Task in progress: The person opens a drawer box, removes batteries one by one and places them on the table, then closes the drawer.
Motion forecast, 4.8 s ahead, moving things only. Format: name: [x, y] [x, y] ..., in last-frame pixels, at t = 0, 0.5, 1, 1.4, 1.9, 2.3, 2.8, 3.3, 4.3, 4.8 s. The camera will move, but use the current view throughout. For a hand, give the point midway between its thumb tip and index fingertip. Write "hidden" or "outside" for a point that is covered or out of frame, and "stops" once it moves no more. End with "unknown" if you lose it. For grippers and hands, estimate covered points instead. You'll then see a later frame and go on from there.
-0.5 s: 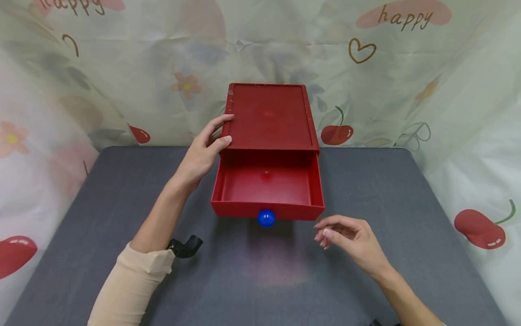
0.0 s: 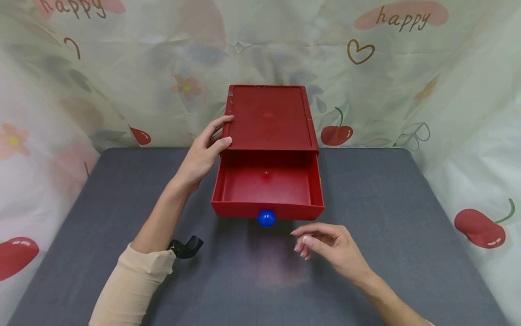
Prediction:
red drawer with blue knob: [267, 208] [267, 208] [268, 208] [269, 201] [269, 187] [270, 176] [270, 165] [269, 158] stops
right hand: [298, 235] [281, 231] [264, 225] [262, 217] [264, 204] [265, 195] [266, 181] [264, 173] [275, 176] [277, 186]

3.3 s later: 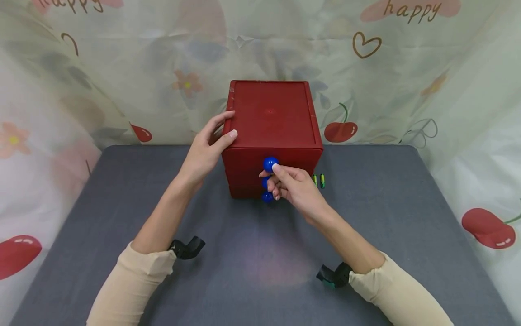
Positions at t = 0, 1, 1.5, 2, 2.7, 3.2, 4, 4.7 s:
red drawer with blue knob: [265, 179] [265, 179] [265, 179] [265, 179] [267, 178] [267, 184] [269, 198] [270, 212]
right hand: [266, 171] [278, 175] [280, 185] [271, 188] [265, 186] [265, 193] [266, 208] [267, 222]

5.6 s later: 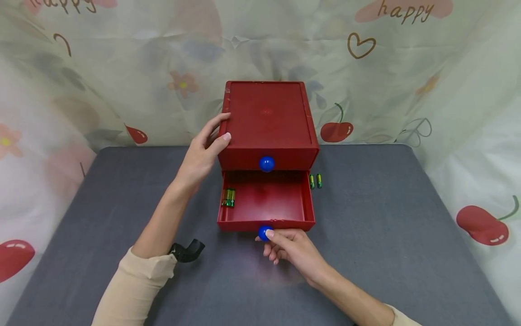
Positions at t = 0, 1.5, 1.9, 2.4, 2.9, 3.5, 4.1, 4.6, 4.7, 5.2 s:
right hand: [262, 233] [267, 240] [263, 229] [258, 205] [248, 199] [240, 195] [237, 196] [234, 196] stops

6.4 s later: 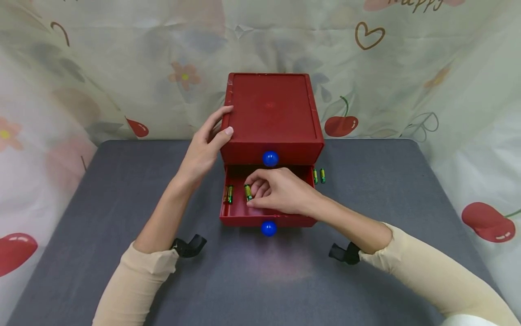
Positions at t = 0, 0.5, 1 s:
green and yellow battery: [248, 193] [263, 194] [279, 192]
right hand: [249, 196] [263, 196] [280, 195]

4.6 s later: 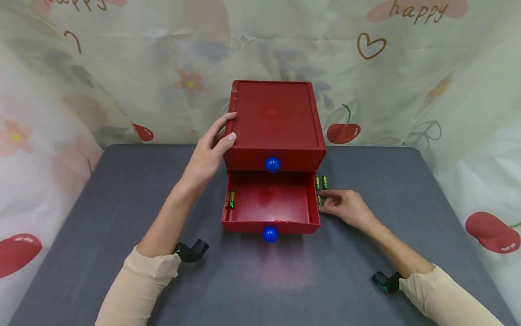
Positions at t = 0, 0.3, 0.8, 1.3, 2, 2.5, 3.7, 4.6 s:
right hand: [318, 200] [318, 200] [320, 198] [325, 186] [315, 183] [299, 184] [251, 195] [239, 197]

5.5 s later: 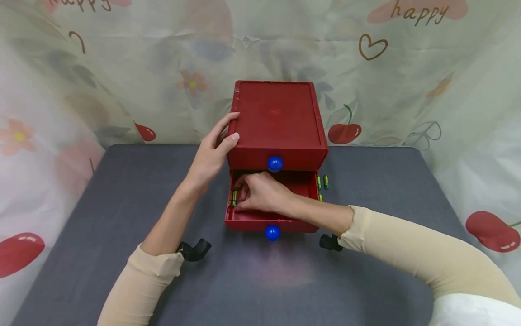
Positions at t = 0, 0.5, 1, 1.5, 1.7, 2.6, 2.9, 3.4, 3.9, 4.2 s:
green and yellow battery: [234, 198] [236, 198] [239, 199] [247, 201] [252, 200] [271, 202] [280, 199] [301, 191] [320, 186] [328, 186]
right hand: [235, 198] [236, 198] [239, 200] [247, 200] [252, 200] [270, 204] [279, 200] [300, 193] [317, 187] [325, 188]

